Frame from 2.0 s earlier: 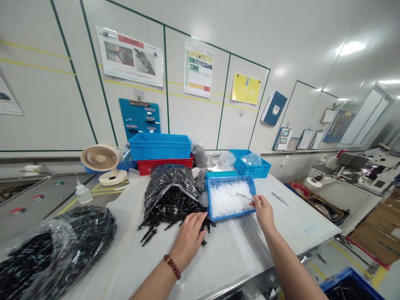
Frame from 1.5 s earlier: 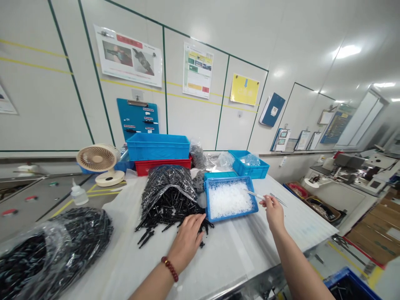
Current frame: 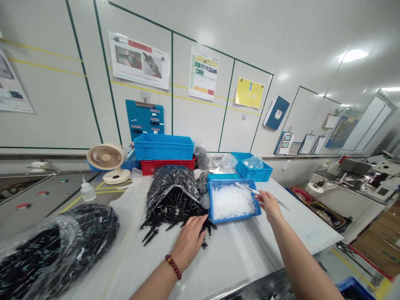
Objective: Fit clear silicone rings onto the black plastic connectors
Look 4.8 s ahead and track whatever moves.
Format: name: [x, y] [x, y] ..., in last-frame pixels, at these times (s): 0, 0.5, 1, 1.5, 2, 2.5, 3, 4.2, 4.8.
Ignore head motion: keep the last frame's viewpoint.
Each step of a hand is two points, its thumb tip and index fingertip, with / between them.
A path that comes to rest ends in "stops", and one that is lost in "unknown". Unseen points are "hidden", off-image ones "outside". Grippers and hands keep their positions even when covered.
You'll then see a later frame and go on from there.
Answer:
metal ring applicator rod: [251, 190] [246, 197] [224, 230] [217, 236] [254, 196] [254, 193] [251, 192] [263, 194] [251, 194]
left hand: [203, 229]/[209, 216] [202, 224]/[206, 216] [211, 234]/[205, 240] [214, 240]/[213, 235] [206, 226]/[208, 213] [205, 225]/[208, 213] [204, 225]/[207, 214] stops
right hand: [260, 189]/[257, 193] [257, 199]/[254, 200] [238, 222]/[238, 228] [223, 229]/[223, 237] [265, 194]/[263, 200] [263, 193]/[262, 198] [259, 190]/[259, 194] [272, 190]/[271, 199] [260, 188]/[260, 197]

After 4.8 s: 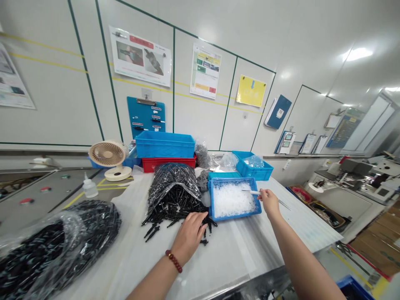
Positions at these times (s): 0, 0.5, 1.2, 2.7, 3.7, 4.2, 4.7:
metal ring applicator rod: [252, 193] [247, 199] [218, 231] [253, 193] [254, 194] [252, 193] [257, 192]
left hand: [206, 223]/[209, 214] [207, 223]/[209, 215] [213, 235]/[208, 236] [206, 224]/[209, 212] stops
right hand: [261, 187]/[261, 196] [256, 196]/[256, 203] [222, 224]/[223, 231] [264, 193]/[262, 199] [263, 191]/[262, 198] [259, 190]/[259, 197] [264, 191]/[264, 197]

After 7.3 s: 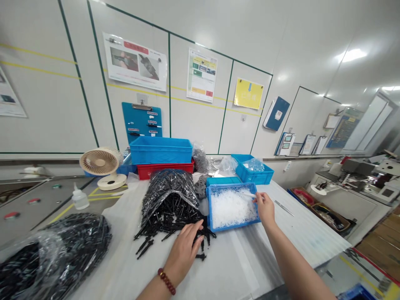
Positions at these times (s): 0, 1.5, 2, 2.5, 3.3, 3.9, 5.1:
metal ring applicator rod: [249, 194] [217, 247] [236, 255] [219, 231] [180, 240] [192, 231] [191, 248]
black plastic connector: hidden hidden hidden hidden hidden [167, 245] [179, 248]
left hand: [200, 235]/[204, 221] [202, 252]/[207, 254] unknown
right hand: [257, 192]/[256, 199] [227, 237]/[229, 244] [238, 250]/[236, 249] [215, 235]/[214, 232] [183, 242]/[178, 236] [194, 231]/[190, 234] [188, 249]/[193, 254]

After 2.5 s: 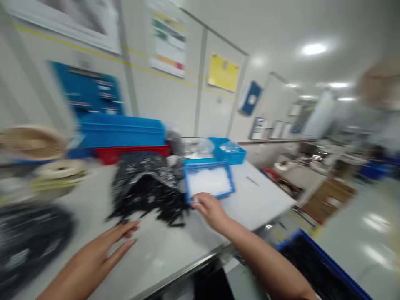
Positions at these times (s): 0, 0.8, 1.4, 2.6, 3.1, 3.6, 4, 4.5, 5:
metal ring applicator rod: [194, 201] [156, 214] [169, 205] [168, 220] [166, 218] [168, 219] [170, 218] [174, 213] [168, 212]
black plastic connector: hidden hidden [138, 217] [151, 218] [149, 215] [149, 215] [149, 215] [144, 231] [146, 231]
black plastic connector: hidden hidden hidden hidden [125, 242] [125, 242] [125, 242] [125, 242] [125, 234]
right hand: [190, 204]/[189, 203] [160, 215]/[154, 211] [170, 205]/[167, 209] [166, 221]/[171, 224] [167, 220]/[167, 225] [167, 219]/[170, 224] [165, 219]/[173, 223] [169, 213]/[175, 219] [168, 214]/[169, 220]

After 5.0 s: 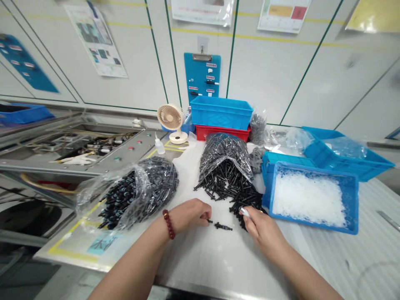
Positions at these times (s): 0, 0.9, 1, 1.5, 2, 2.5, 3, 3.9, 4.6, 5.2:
metal ring applicator rod: [245, 212] [238, 224] [239, 225] [240, 223] [242, 225] [249, 209] [246, 210] [243, 211] stops
black plastic connector: [208, 220] [228, 221] [228, 222] [228, 220] [229, 221] [213, 241] stops
black plastic connector: hidden hidden hidden hidden hidden hidden hidden [233, 232] [229, 208] [226, 206]
left hand: [207, 221]/[210, 221] [231, 225]/[232, 224] [231, 225]/[232, 223] [231, 221]/[233, 222] [231, 223]/[234, 224] [231, 216]/[236, 212] [229, 210]/[231, 209] [235, 228]/[235, 217] [231, 210]/[233, 210] [229, 207]/[231, 209]
right hand: [246, 216]/[245, 223] [239, 226]/[240, 231] [238, 226]/[241, 232] [241, 225]/[242, 232] [239, 224]/[246, 233] [247, 210]/[243, 207] [246, 213]/[239, 206] [245, 215]/[243, 220] [246, 215]/[248, 224] [245, 217]/[244, 223]

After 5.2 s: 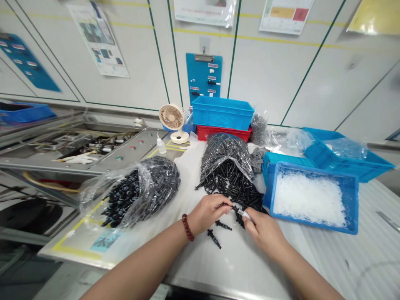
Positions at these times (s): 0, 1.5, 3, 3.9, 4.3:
black plastic connector: [227, 206] [231, 214] [229, 211] [230, 214] [228, 209]
left hand: [230, 207]/[232, 209] [236, 216]/[241, 215] [233, 214]/[236, 214] [234, 217]/[238, 218] [231, 213]/[235, 212]

